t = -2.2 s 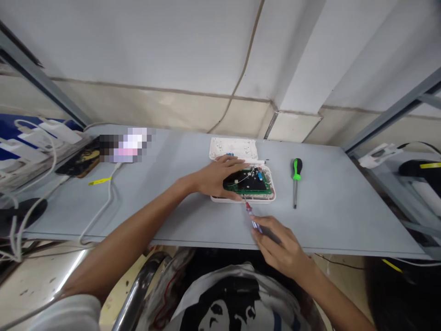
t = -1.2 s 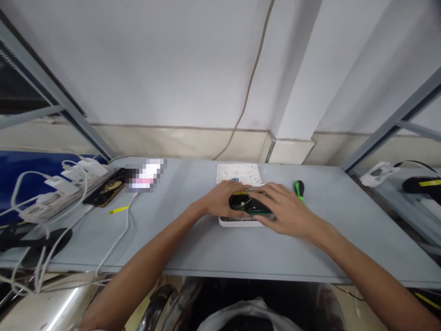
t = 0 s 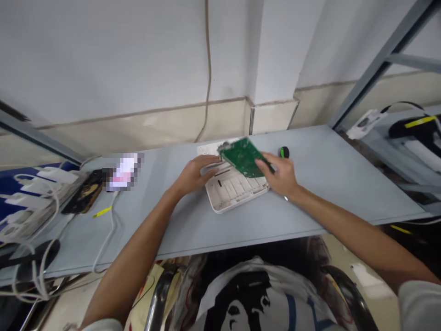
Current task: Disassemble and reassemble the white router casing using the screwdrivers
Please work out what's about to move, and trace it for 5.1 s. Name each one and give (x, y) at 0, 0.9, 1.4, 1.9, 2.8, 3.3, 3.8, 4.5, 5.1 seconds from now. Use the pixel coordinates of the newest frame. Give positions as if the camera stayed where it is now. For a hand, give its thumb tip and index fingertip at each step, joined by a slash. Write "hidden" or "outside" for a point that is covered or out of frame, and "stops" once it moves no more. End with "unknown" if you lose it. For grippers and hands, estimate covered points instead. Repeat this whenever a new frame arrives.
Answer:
green circuit board: (243, 157) (245, 163) (246, 165) (256, 159) (244, 164) (230, 177) (221, 193) (214, 194) (220, 192)
left hand: (221, 168)/(224, 160) (221, 175)/(229, 168) (219, 178)/(226, 171) (222, 176)/(226, 168) (219, 178)/(224, 171) (224, 175)/(230, 165) (221, 177)/(231, 156) (219, 188)/(226, 168) (223, 186)/(230, 172)
right hand: (258, 163)/(250, 160) (261, 159)/(262, 156) (262, 160)/(264, 156) (265, 156)/(267, 151) (259, 164)/(263, 160) (254, 177)/(254, 170) (246, 198)/(235, 203) (255, 179)/(242, 173) (270, 172)/(258, 172)

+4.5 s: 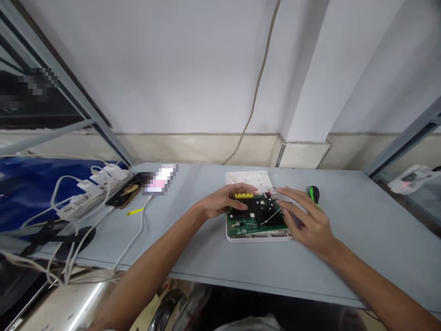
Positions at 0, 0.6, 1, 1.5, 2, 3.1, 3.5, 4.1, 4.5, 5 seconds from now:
green circuit board: (256, 214) (258, 212) (260, 218) (260, 218) (260, 217) (260, 214) (260, 214) (263, 212) stops
left hand: (248, 209)/(256, 191) (252, 208)/(259, 196) (253, 206)/(260, 199) (257, 203)/(260, 196) (259, 206)/(261, 196) (258, 212)/(264, 195) (253, 215)/(264, 198) (257, 214)/(264, 198) stops
right hand: (285, 209)/(276, 200) (302, 205)/(290, 203) (288, 205)/(280, 205) (286, 205)/(280, 203) (288, 195)/(287, 195) (287, 199)/(282, 197) (286, 198)/(285, 193) (288, 198)/(285, 201) (289, 199)/(284, 202) (294, 200)/(290, 209)

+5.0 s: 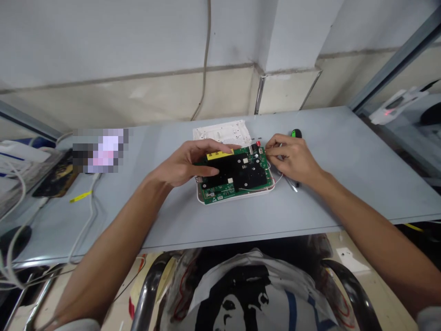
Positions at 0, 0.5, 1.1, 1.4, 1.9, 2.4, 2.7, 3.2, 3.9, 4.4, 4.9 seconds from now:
green circuit board: (234, 174) (232, 174) (230, 177) (229, 178) (230, 184) (230, 184) (232, 185) (233, 186) (232, 179) (233, 184) (234, 183)
left hand: (224, 176)/(231, 155) (220, 172)/(229, 154) (222, 171)/(233, 150) (222, 171)/(230, 151) (217, 166)/(226, 156) (209, 207)/(229, 159) (207, 212)/(230, 161) (207, 212)/(231, 162) (210, 204)/(231, 159) (211, 207)/(231, 161) (221, 191)/(230, 171)
right hand: (269, 153)/(266, 165) (260, 151)/(261, 159) (261, 158)/(253, 140) (253, 163)/(250, 158) (248, 166)/(251, 169) (248, 165)/(251, 170) (249, 166)/(253, 169) (250, 163)/(252, 167) (250, 161)/(252, 165) (247, 162)/(250, 166) (250, 164)/(251, 167)

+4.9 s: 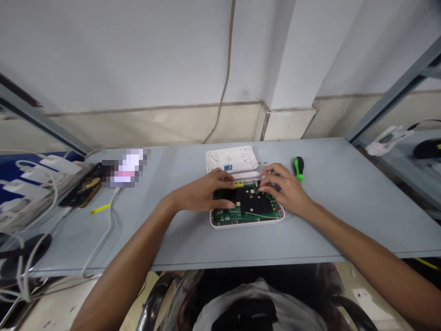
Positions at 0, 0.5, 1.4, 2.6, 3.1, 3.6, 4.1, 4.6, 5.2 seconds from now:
left hand: (233, 211)/(242, 193) (232, 193)/(238, 192) (228, 224)/(246, 183) (223, 223)/(245, 187) (224, 222)/(241, 192) (234, 223)/(245, 189) (229, 220)/(243, 190) (229, 219)/(242, 189) (235, 216)/(240, 214)
right hand: (260, 188)/(261, 190) (257, 187)/(258, 190) (259, 189)/(258, 191) (263, 220)/(248, 185) (262, 219)/(251, 193) (259, 222)/(250, 194) (263, 223)/(254, 196) (262, 230)/(268, 223) (259, 220)/(263, 220)

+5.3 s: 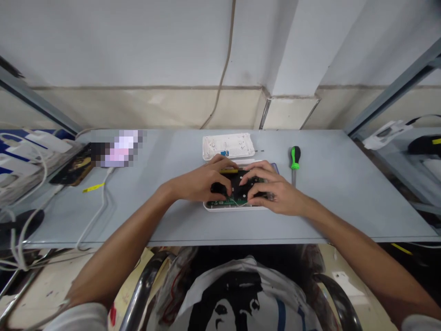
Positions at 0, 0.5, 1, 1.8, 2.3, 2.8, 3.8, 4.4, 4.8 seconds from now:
white router cover with blue socket: (228, 146) (228, 146) (228, 146) (213, 152) (204, 154) (190, 145) (215, 140) (226, 155) (230, 162)
thin white cable with blue connector: hidden (268, 187) (289, 157) (281, 158) (272, 165) (266, 166) (265, 156) (263, 164) (257, 165)
left hand: (226, 197)/(230, 199) (227, 194)/(228, 196) (221, 173)/(225, 168) (203, 157)/(200, 137) (194, 149)/(189, 137) (181, 138)/(181, 134) (211, 147)/(203, 134) (228, 166)/(224, 148) (231, 172)/(228, 153)
right hand: (247, 200)/(250, 202) (265, 190)/(265, 182) (294, 160)/(289, 149) (282, 156)/(276, 154) (274, 159)/(270, 164) (266, 171)/(264, 167) (265, 163)/(258, 157) (261, 169)/(255, 161) (257, 165)/(252, 160)

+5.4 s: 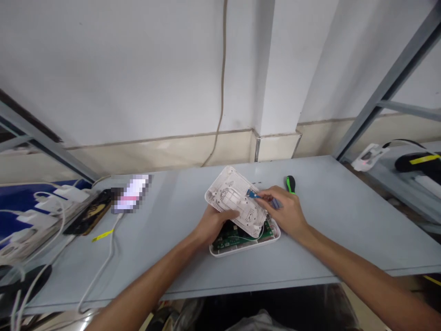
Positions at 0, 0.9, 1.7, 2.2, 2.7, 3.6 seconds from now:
white router cover with blue socket: (236, 200) (235, 197) (230, 195) (231, 193) (229, 193) (233, 200)
thin white cable with blue connector: (255, 195) (254, 193) (251, 194) (254, 192) (254, 192) (257, 211)
left hand: (242, 210)/(240, 195) (239, 211)/(238, 194) (232, 211)/(233, 192) stops
right hand: (258, 196)/(257, 195) (260, 197)/(256, 198) (255, 198)/(252, 197) (259, 195)/(256, 196) (259, 197)/(255, 197) (264, 197)/(240, 217)

